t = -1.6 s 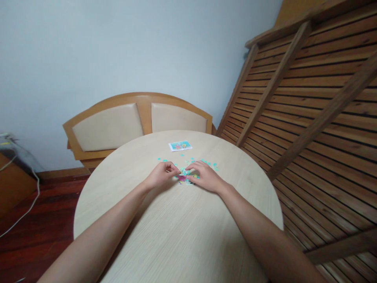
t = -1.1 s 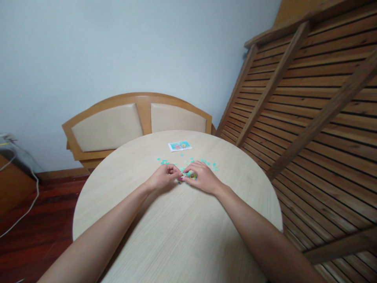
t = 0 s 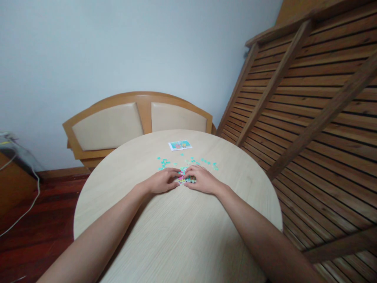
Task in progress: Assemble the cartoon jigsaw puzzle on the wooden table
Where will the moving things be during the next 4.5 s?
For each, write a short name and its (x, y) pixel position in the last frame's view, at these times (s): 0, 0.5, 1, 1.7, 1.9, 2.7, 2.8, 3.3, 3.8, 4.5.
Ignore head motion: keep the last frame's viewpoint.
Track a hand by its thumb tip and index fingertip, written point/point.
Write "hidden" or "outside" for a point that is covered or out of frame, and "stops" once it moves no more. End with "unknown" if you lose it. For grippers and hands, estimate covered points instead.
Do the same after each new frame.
left hand: (179, 185)/(183, 177) (179, 185)/(183, 177) (179, 185)/(183, 177) (179, 185)/(183, 177) (179, 185)/(183, 178) (178, 185)/(182, 177) (178, 185)/(182, 177) (168, 170)/(171, 167) (162, 170)/(164, 169) (165, 171)/(167, 169)
right hand: (184, 185)/(183, 179) (185, 185)/(183, 180) (184, 184)/(183, 180) (189, 179)/(182, 180) (188, 180)/(182, 181) (190, 181)/(183, 183) (190, 181)/(183, 184) (191, 180)/(182, 182) (189, 180)/(183, 177) (191, 184)/(188, 184)

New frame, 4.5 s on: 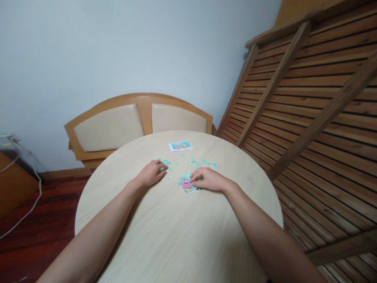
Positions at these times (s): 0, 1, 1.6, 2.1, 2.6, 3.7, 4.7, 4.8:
pale green puzzle piece: hidden hidden (203, 173) (186, 174) (184, 172) (181, 187) stops
left hand: (166, 171)/(168, 169) (182, 184)/(186, 179) (182, 183)/(186, 178) (185, 177)/(186, 179) (183, 171)/(182, 176) (181, 187)/(183, 188) stops
right hand: (193, 184)/(189, 184) (201, 174)/(197, 171) (203, 175)/(202, 173) (184, 173)/(186, 172) (184, 175)/(183, 170) (188, 191)/(183, 182) stops

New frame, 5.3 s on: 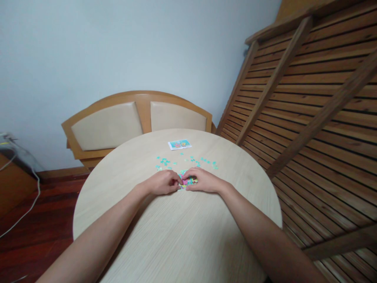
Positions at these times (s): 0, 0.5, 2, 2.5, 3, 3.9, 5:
turquoise puzzle piece: hidden hidden hidden (168, 170) (175, 175) (187, 171) (199, 174)
left hand: (177, 187)/(183, 187) (164, 167)/(165, 168) (165, 168)/(166, 169) (167, 166)/(168, 167) (177, 172)/(176, 169) (184, 174)/(186, 170) (184, 190)/(189, 185)
right hand: (186, 190)/(182, 181) (187, 186)/(183, 179) (189, 183)/(186, 177) (189, 184)/(185, 178) (190, 184)/(185, 178) (190, 174)/(185, 170) (199, 173)/(196, 174)

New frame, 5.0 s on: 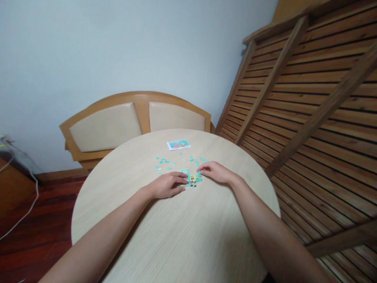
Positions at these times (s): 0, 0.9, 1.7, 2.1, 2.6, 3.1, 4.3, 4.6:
left hand: (185, 189)/(189, 185) (185, 189)/(190, 185) (185, 189)/(190, 185) (185, 189)/(190, 185) (170, 171)/(172, 170) (167, 172)/(168, 169) (180, 177)/(178, 177) (185, 176)/(180, 175)
right hand: (199, 172)/(197, 173) (198, 173)/(195, 174) (200, 176)/(195, 174) (200, 176)/(196, 177) (208, 166)/(205, 165) (216, 168)/(215, 166) (188, 176)/(186, 175) (184, 178)/(180, 175)

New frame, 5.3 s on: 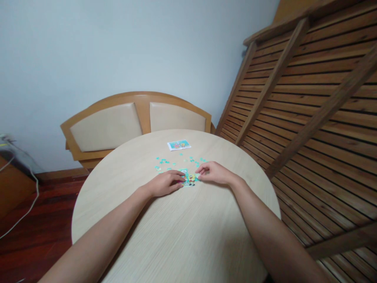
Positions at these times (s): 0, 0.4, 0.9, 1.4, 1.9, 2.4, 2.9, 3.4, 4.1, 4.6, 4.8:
whitish green puzzle piece: (198, 176) (197, 182) (197, 182) (197, 182) (197, 183) (196, 183) (197, 183) (198, 185) (198, 185) (198, 185) hidden
right hand: (198, 179)/(195, 175) (199, 184)/(195, 182) (199, 185)/(194, 183) (200, 185)/(194, 183) (198, 185)/(195, 183) (200, 183)/(195, 184) (200, 183)/(196, 183) (199, 183)/(196, 184) (200, 178)/(198, 178) (209, 165)/(207, 162) (204, 168)/(200, 158)

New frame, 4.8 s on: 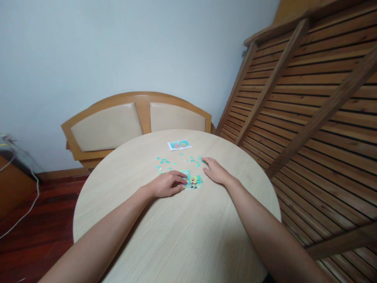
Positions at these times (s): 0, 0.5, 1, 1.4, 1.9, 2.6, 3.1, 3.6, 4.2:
turquoise puzzle piece: (204, 162) (204, 162) (202, 162) (204, 167) (202, 172) (201, 172) (201, 172) (196, 172) (196, 173)
right hand: (204, 168)/(200, 158) (213, 165)/(211, 163) (203, 166)/(199, 160) (205, 170)/(200, 166) (204, 173)/(201, 173) (202, 175)/(200, 173) (202, 171)/(200, 169) (196, 172)/(194, 172) (196, 173)/(194, 172)

